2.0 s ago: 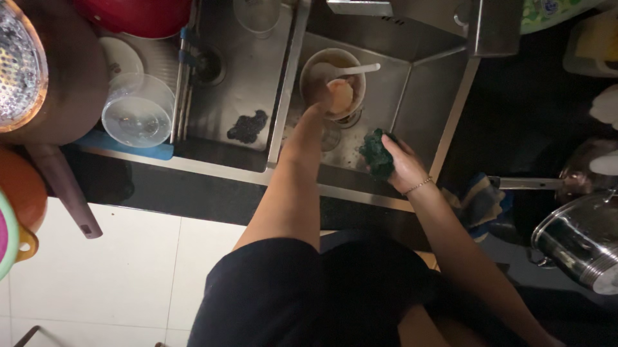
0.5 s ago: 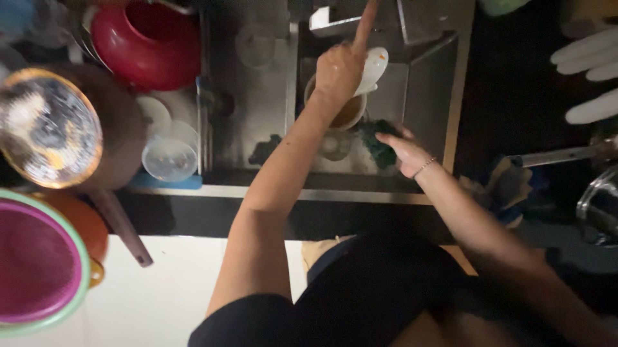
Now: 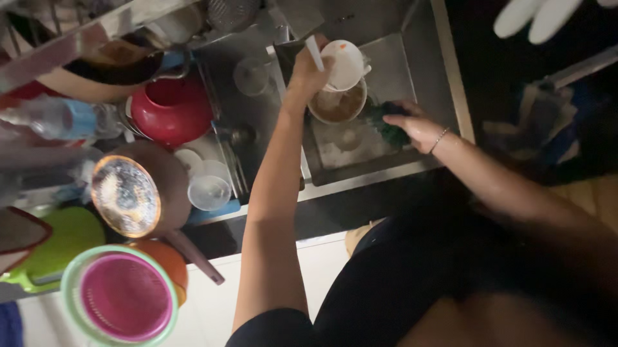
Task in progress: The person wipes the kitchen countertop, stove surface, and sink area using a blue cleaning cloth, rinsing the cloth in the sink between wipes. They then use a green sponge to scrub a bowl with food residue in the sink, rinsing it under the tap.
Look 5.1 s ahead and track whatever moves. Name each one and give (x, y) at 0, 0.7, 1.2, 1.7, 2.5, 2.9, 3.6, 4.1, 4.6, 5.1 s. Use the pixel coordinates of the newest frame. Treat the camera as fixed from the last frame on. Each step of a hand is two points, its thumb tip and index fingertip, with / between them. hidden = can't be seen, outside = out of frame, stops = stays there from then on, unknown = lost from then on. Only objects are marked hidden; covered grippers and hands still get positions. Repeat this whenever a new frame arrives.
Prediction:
green scouring sponge: (390, 124) (394, 122) (392, 123) (365, 71) (353, 91) (365, 100) (365, 93) (386, 91) (363, 89) (369, 99)
small white sauce dish: (341, 66) (344, 58) (340, 70) (360, 55) (353, 106) (363, 105) (364, 112) (364, 101) (347, 102) (366, 101)
left hand: (335, 54)/(331, 44) (335, 41)/(321, 48) (326, 61)/(328, 49) (353, 80)/(347, 47) (347, 107)/(351, 92) (346, 99)/(362, 92) (360, 124)/(360, 111) (368, 124)/(372, 110) (350, 112)/(347, 100) (360, 118)/(358, 90)
right hand: (385, 118)/(382, 108) (393, 118)/(393, 106) (386, 119)/(394, 103) (358, 79)/(366, 52) (359, 109)/(349, 84) (357, 125)/(360, 101) (359, 97)/(357, 87) (368, 105)/(371, 99) (363, 106)/(367, 89) (375, 112)/(365, 96)

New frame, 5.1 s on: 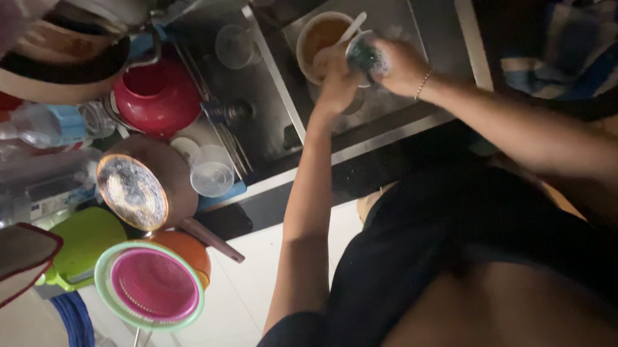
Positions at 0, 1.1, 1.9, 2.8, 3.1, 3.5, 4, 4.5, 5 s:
green scouring sponge: (366, 57) (384, 74) (362, 85) (385, 38) (361, 37) (389, 10) (362, 37) (400, 33) (414, 32)
small white sauce dish: (363, 58) hidden (413, 87) stops
clear glass mug: (353, 100) (350, 98) (354, 75) (354, 72) (377, 83) (379, 57) (378, 72) (358, 54) (362, 92)
left hand: (359, 79)/(353, 47) (359, 81)/(355, 73) (351, 50)/(352, 36) (330, 70)/(331, 64) (351, 72)/(359, 73) (372, 88)/(357, 58) (353, 72)/(359, 58) (359, 65)/(363, 59) (381, 97)/(375, 90)
right hand: (374, 72)/(361, 55) (402, 87)/(382, 68) (384, 105)/(365, 90) (369, 48)/(372, 30) (355, 52)/(362, 30) (383, 5)/(376, 12) (379, 24)/(356, 37) (394, 14)/(379, 26) outside/(400, 8)

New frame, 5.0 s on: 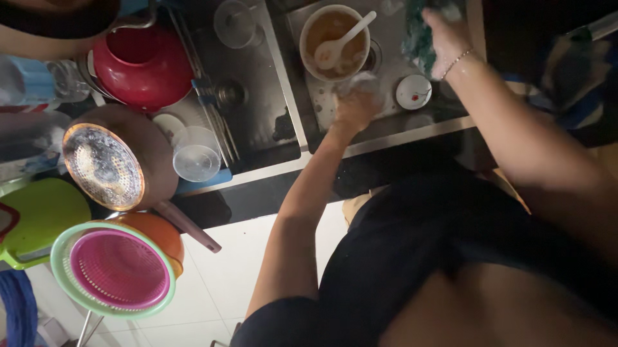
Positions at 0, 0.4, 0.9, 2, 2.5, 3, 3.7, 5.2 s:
green scouring sponge: (421, 40) (409, 61) (414, 59) (401, 16) (378, 45) (382, 49) (427, 84) (363, 42)
clear glass mug: (360, 93) (372, 106) (374, 101) stops
white soup spoon: (340, 44) (340, 44) (334, 48) (365, 58) (360, 67) (361, 68) (367, 107) (367, 107)
large white bowl with food residue: (334, 42) (334, 42) (334, 42) (334, 42) (334, 42) (334, 42) (335, 45) (355, 42)
left hand: (377, 100)/(372, 92) (383, 114)/(388, 104) (360, 60)/(360, 36) (364, 78)/(365, 87) (352, 86)/(356, 75) (350, 82)/(354, 79) (348, 83)/(346, 87) (323, 54)/(318, 34)
right hand: outside/(410, 13) (414, 30)/(406, 43) (424, 30)/(411, 43) outside (372, 65)/(362, 52) (377, 62)/(370, 43) (413, 84)/(416, 69) (368, 53)/(365, 30)

